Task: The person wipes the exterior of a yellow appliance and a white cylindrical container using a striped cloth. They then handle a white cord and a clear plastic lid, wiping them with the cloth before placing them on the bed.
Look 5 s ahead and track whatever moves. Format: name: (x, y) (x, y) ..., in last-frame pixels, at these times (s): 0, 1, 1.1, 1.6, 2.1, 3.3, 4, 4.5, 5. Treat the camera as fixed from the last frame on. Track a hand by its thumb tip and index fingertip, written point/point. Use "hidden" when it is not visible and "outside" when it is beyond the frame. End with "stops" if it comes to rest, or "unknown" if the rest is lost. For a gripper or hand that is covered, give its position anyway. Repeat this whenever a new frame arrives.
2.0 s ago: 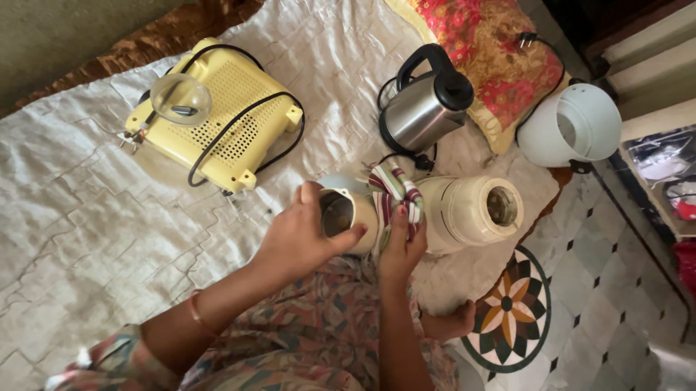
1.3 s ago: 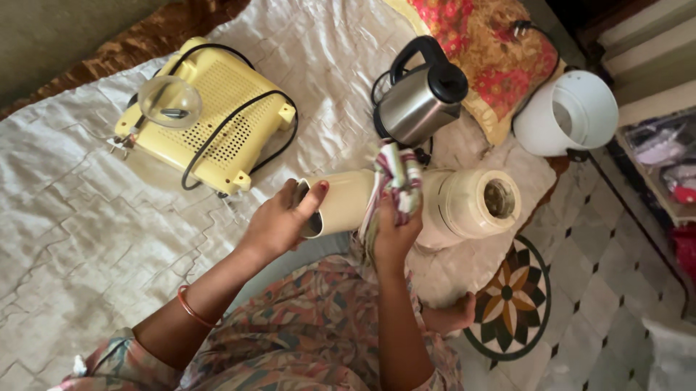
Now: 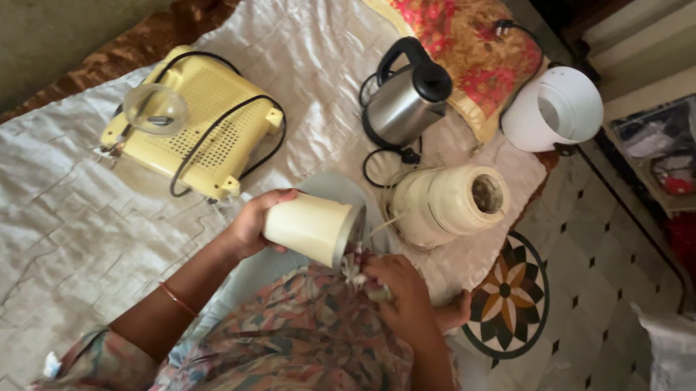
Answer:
cream cylindrical grinder: (313, 228) (302, 217) (309, 223) (314, 223) (344, 226) (325, 211) (306, 226) (327, 203) (335, 219)
striped cloth: (364, 276) (375, 281) (341, 341) (423, 364) (462, 271) (366, 193) (332, 195) (453, 204) (399, 226)
left hand: (288, 190)/(306, 199) (276, 192)/(285, 189) (287, 197)/(292, 191) (296, 201)/(299, 192) (356, 249)/(352, 164) (341, 238)/(320, 175) (322, 264)/(323, 206) (295, 186)/(313, 185) (314, 189)/(332, 184)
right hand: (384, 293)/(370, 262) (392, 307)/(394, 264) (395, 366)/(380, 333) outside (478, 288)/(522, 259) (356, 211)/(384, 186) (335, 213)/(353, 186) (455, 204)/(458, 196) (404, 250)/(408, 213)

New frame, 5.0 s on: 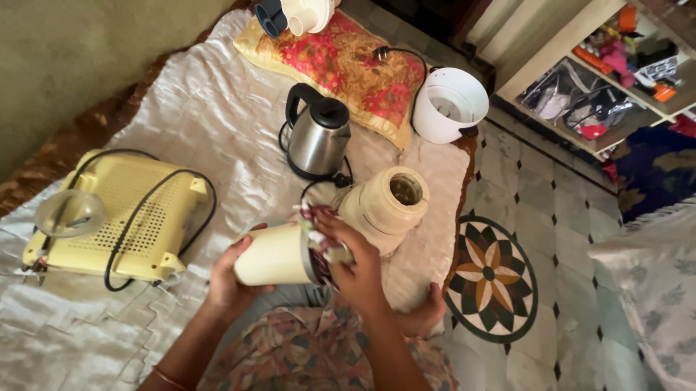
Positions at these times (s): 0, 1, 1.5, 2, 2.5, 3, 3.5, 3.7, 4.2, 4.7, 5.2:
cream cylindrical grinder: (277, 256) (273, 257) (265, 248) (257, 236) (272, 240) (266, 223) (249, 153) (258, 155) (250, 151) (274, 216) (256, 218)
striped cloth: (323, 239) (304, 226) (334, 286) (314, 301) (314, 301) (314, 301) (314, 301) (314, 301) (331, 291) (299, 268) (297, 249)
white power cord with plug: (312, 232) (312, 232) (312, 232) (312, 232) (322, 233) (329, 234) (319, 224) (304, 222) (312, 231) (317, 250) (322, 269)
left hand: (243, 237)/(265, 226) (234, 237)/(262, 227) (219, 234)/(252, 226) (207, 235)/(239, 231) (223, 237)/(251, 237) (285, 257)/(230, 212) (263, 180)/(213, 126) (267, 173)/(233, 131) (267, 173)/(220, 132) (289, 240)/(236, 192) (277, 226)/(219, 189)
right hand: (339, 259)/(325, 225) (323, 241)/(313, 213) (345, 287)/(333, 257) (328, 272)/(328, 238) (321, 253)/(336, 234) (319, 254)/(312, 250) (328, 252)/(333, 256) (312, 258)/(319, 233) (344, 290)/(344, 256) (297, 264)/(309, 221) (291, 265)/(302, 241)

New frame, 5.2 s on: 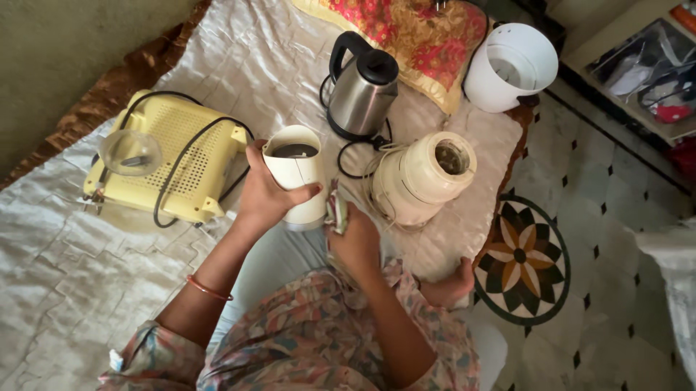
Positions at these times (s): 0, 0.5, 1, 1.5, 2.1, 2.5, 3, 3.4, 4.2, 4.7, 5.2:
cream cylindrical grinder: (297, 176) (292, 175) (296, 174) (297, 176) (293, 217) (297, 223) stops
striped cloth: (336, 214) (388, 300) (331, 224) (352, 278) (449, 337) (430, 326) (545, 306) (490, 309) (541, 292) (487, 292) (453, 280)
white power cord with plug: (352, 236) (354, 255) (344, 247) (334, 238) (383, 290) (397, 298) (452, 284) (374, 285) (462, 311) (400, 279) (363, 250)
left hand: (318, 188)/(264, 142) (310, 186)/(259, 140) (318, 195)/(270, 142) (315, 199)/(267, 146) (303, 259)/(281, 181) (392, 320)/(401, 285) (387, 282)/(399, 274) (431, 307)/(453, 280) (419, 336)/(437, 259) (447, 278)/(458, 310) (418, 242)/(443, 253)
right hand: (323, 227)/(336, 206) (387, 300)/(395, 276) (311, 246)/(329, 215) (340, 284)/(353, 265) (432, 359)/(430, 323) (411, 338)/(421, 300) (524, 294)/(541, 282) (467, 308)/(484, 290) (500, 290)/(508, 287) (454, 287)/(474, 273) (420, 284)/(443, 265)

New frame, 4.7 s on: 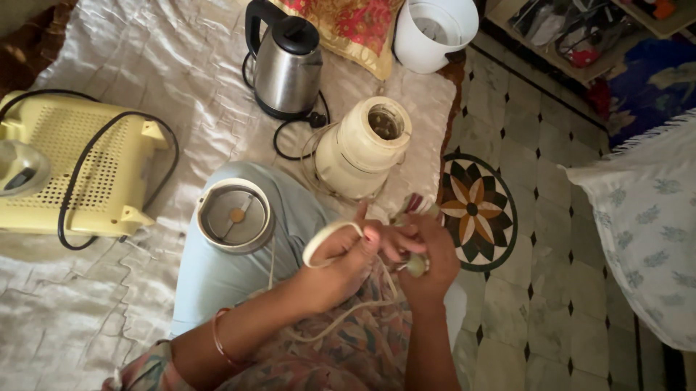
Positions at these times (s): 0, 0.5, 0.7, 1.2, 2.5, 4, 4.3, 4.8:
striped cloth: (415, 237) (382, 233) (435, 241) (388, 206) (356, 210) (360, 208) (312, 275) (311, 236)
white power cord with plug: (335, 244) (299, 225) (287, 217) (288, 220) (190, 115) (286, 99) (135, 64) (190, 93)
left hand: (373, 231)/(393, 260) (353, 206)/(382, 212) (328, 189)/(363, 192) (342, 205)/(366, 212) (241, 124)/(269, 145) (300, 133)/(305, 137) (200, 78)/(238, 106) (215, 87)/(259, 112)
right hand: (395, 242)/(410, 224) (363, 247)/(380, 223) (433, 230)/(453, 220) (383, 208)/(397, 195) (327, 218)/(345, 199) (341, 221)/(358, 187) (313, 275)/(343, 231) (330, 249)/(331, 229)

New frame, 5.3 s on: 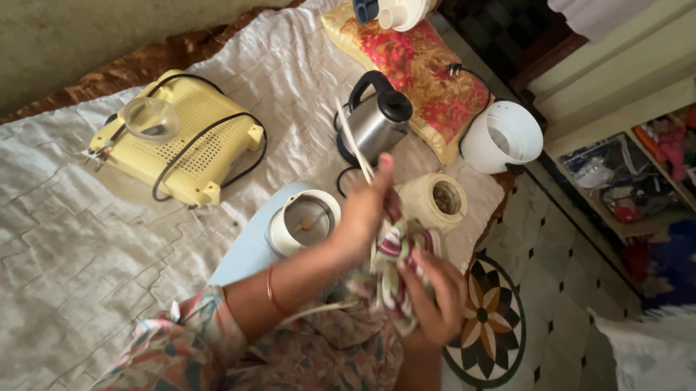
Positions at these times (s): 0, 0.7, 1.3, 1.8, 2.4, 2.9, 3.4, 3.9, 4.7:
striped cloth: (396, 269) (390, 271) (386, 280) (391, 291) (409, 296) (431, 292) (434, 280) (425, 279) (400, 276)
white power cord with plug: (357, 152) (363, 160) (356, 159) (365, 160) (382, 182) (427, 156) (412, 167) (319, 129) (211, 235)
left hand: (385, 163)/(390, 201) (394, 179)/(395, 214) (383, 183)/(386, 216) (390, 185)/(392, 217) (401, 198)/(396, 230) (430, 194)/(433, 223) (420, 218)/(418, 243) (345, 145)/(357, 180) (223, 215)/(199, 211)
right hand: (392, 285)/(407, 265) (371, 293)/(388, 270) (384, 288)/(393, 273) (388, 309)/(404, 278) (431, 290)/(437, 274) (415, 293)/(453, 292) (437, 282)/(445, 267) (384, 244)/(399, 226) (301, 248)/(346, 179)

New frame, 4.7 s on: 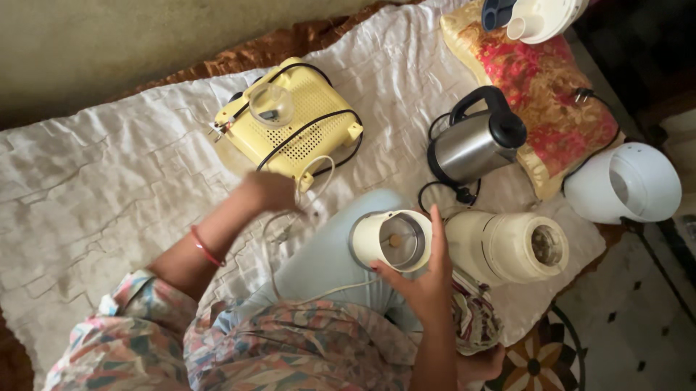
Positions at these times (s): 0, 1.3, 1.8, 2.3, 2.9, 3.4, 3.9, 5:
cream cylindrical grinder: (389, 241) (392, 275) (392, 275) (392, 275) (400, 252) (407, 269) (404, 267) (409, 270)
white power cord with plug: (285, 223) (303, 215) stops
clear plastic dome lid: (272, 104) (392, 190) (346, 182) (436, 257) (503, 278) (445, 276) (435, 271) (441, 283)
small dark metal blade: (269, 114) (396, 196) (401, 239) hidden hidden hidden hidden hidden
left hand: (300, 207)/(279, 198) (376, 223)/(381, 154) (359, 218)/(333, 150) (418, 310)/(423, 203) (387, 280)/(406, 215) (401, 294)/(421, 232) (405, 295)/(418, 233) (406, 298)/(419, 237)
right hand: (374, 263)/(434, 205) (392, 210)/(406, 198) (400, 251)/(402, 234) (487, 279)/(452, 213) (482, 289)/(522, 243) (422, 296)/(458, 243) (412, 285)/(451, 240) (420, 300)/(456, 253)

